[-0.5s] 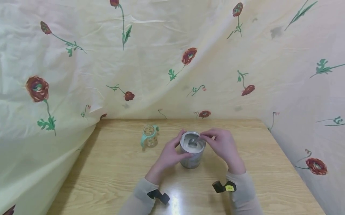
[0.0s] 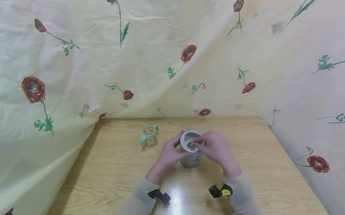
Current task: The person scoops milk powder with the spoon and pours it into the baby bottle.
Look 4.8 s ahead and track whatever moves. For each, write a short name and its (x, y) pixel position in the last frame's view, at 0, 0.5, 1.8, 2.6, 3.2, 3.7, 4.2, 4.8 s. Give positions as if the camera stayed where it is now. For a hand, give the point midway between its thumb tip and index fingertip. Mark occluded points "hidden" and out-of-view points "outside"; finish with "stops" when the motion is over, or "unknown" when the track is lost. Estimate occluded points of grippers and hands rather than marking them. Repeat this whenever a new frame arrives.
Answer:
metal measuring spoon: (192, 145) (191, 147) (197, 142) (197, 143) (200, 140) stops
right hand: (199, 144) (197, 143) (208, 136) (212, 138) (216, 136) stops

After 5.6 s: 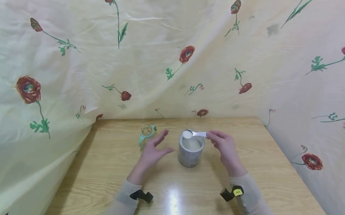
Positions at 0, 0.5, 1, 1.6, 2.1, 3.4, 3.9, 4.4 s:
metal measuring spoon: (195, 134) (177, 125) (158, 124) (148, 123) (149, 124) (150, 130) (149, 132) (148, 132)
baby bottle with green handles: (148, 135) (148, 135) (148, 136) (147, 137) (146, 137) (144, 140) stops
left hand: (176, 138) (150, 131) (152, 133) (150, 133) (151, 133) (147, 135) stops
right hand: (212, 132) (196, 125) (177, 125) (166, 125) (165, 127) (166, 130) (165, 131) (164, 131)

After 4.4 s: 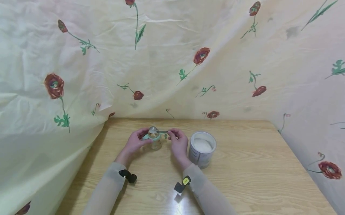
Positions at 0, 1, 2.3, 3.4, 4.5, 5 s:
metal measuring spoon: (159, 131) (158, 132) (158, 134) (157, 129) (195, 113) (210, 133)
left hand: (157, 135) (157, 136) (157, 136) (157, 136) (180, 131) (199, 139)
right hand: (175, 131) (174, 130) (171, 133) (171, 129) (214, 116) (229, 132)

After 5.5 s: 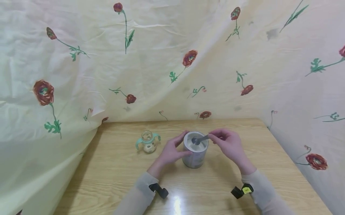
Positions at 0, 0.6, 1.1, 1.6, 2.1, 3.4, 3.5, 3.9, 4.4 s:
metal measuring spoon: (201, 139) (198, 142) (198, 147) (199, 146) (202, 141) (203, 138) stops
right hand: (214, 135) (208, 146) (205, 148) (208, 141) (218, 136) stops

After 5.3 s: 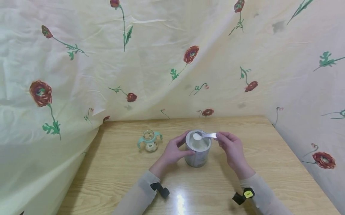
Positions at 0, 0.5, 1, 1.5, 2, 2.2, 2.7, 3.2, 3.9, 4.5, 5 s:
metal measuring spoon: (205, 136) (205, 133) (200, 129) (189, 127) (168, 127) (157, 131) (155, 133) (155, 131) (154, 133) stops
left hand: (198, 141) (192, 139) (176, 137) (160, 135) (148, 135) (148, 135) (149, 136) (151, 137) (153, 137) stops
right hand: (221, 134) (222, 132) (218, 129) (207, 129) (186, 130) (176, 134) (171, 135) (171, 133) (170, 134) (169, 135) (167, 136)

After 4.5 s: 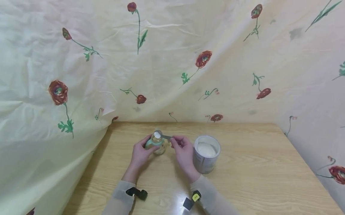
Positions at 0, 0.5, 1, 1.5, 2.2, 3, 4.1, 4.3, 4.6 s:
right hand: (178, 138) (176, 139) (174, 141) stops

